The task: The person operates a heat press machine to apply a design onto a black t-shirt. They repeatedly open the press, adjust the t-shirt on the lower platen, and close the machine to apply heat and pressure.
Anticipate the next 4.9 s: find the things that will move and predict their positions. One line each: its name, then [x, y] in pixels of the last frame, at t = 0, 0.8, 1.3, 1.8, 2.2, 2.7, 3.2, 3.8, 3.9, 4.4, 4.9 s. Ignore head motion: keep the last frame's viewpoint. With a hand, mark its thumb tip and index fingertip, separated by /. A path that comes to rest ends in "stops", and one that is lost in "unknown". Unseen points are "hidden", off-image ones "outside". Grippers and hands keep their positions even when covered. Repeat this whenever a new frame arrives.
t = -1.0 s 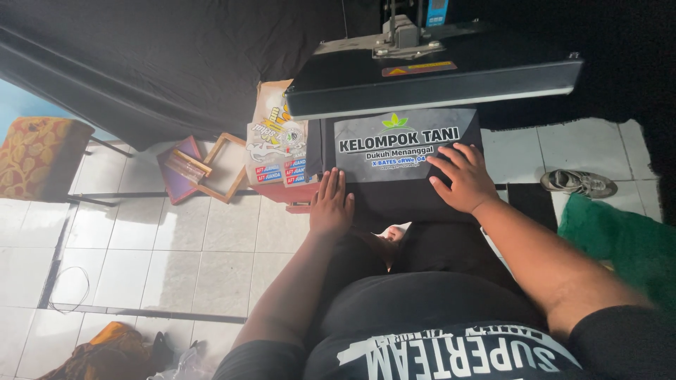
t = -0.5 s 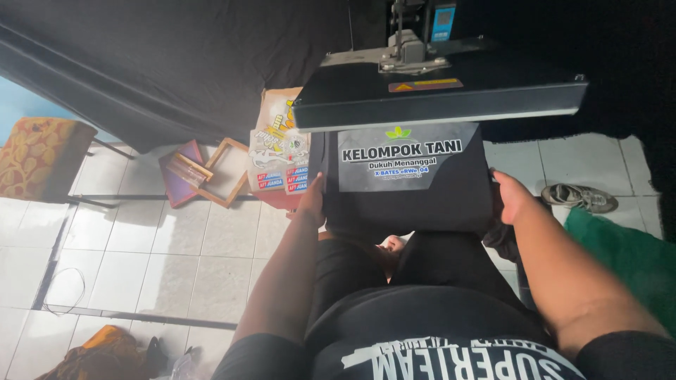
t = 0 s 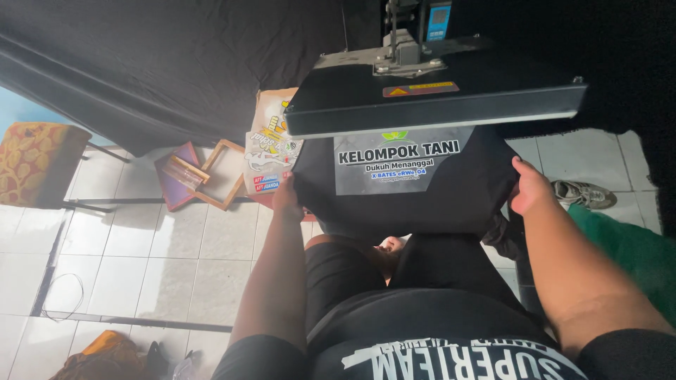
black heat press lid (upper platen): [429, 91] [429, 91] [429, 91] [429, 91] [429, 91] [429, 91] [429, 91] [422, 86] [423, 101] [406, 133] [405, 141]
left hand: [297, 166]/[301, 175] [291, 206]/[291, 210] [352, 237]/[337, 201] [366, 241]/[363, 204] [383, 277]/[385, 274] [386, 264]/[387, 252] [358, 198]/[348, 210] [361, 75]/[350, 75] [363, 87]/[350, 88] [369, 161]/[358, 147] [370, 171]/[360, 159]
right hand: [509, 155]/[504, 162] [514, 206]/[518, 206] [460, 230]/[461, 197] [457, 235]/[452, 205] [459, 234]/[449, 206] [459, 231]/[448, 204] [529, 163]/[525, 157] [475, 62]/[478, 63] [474, 74]/[475, 71] [464, 158]/[461, 137] [456, 169]/[459, 152]

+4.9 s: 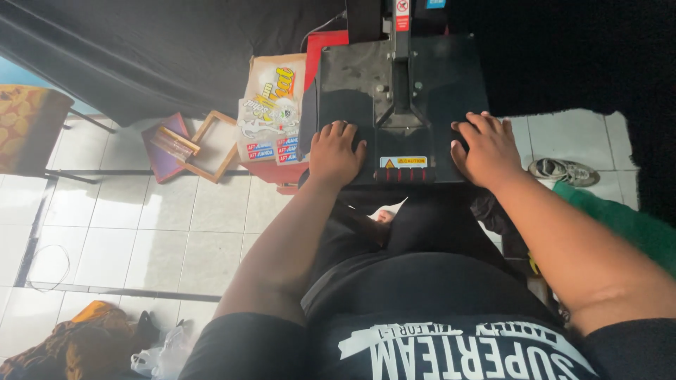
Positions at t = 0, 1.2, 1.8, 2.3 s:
left hand: [364, 143]/[355, 130] [382, 134]/[371, 106] [379, 134]/[360, 90] [377, 137]/[373, 109]
right hand: [451, 144]/[455, 126] [433, 129]/[432, 103] [432, 126]/[441, 86] [430, 128]/[429, 107]

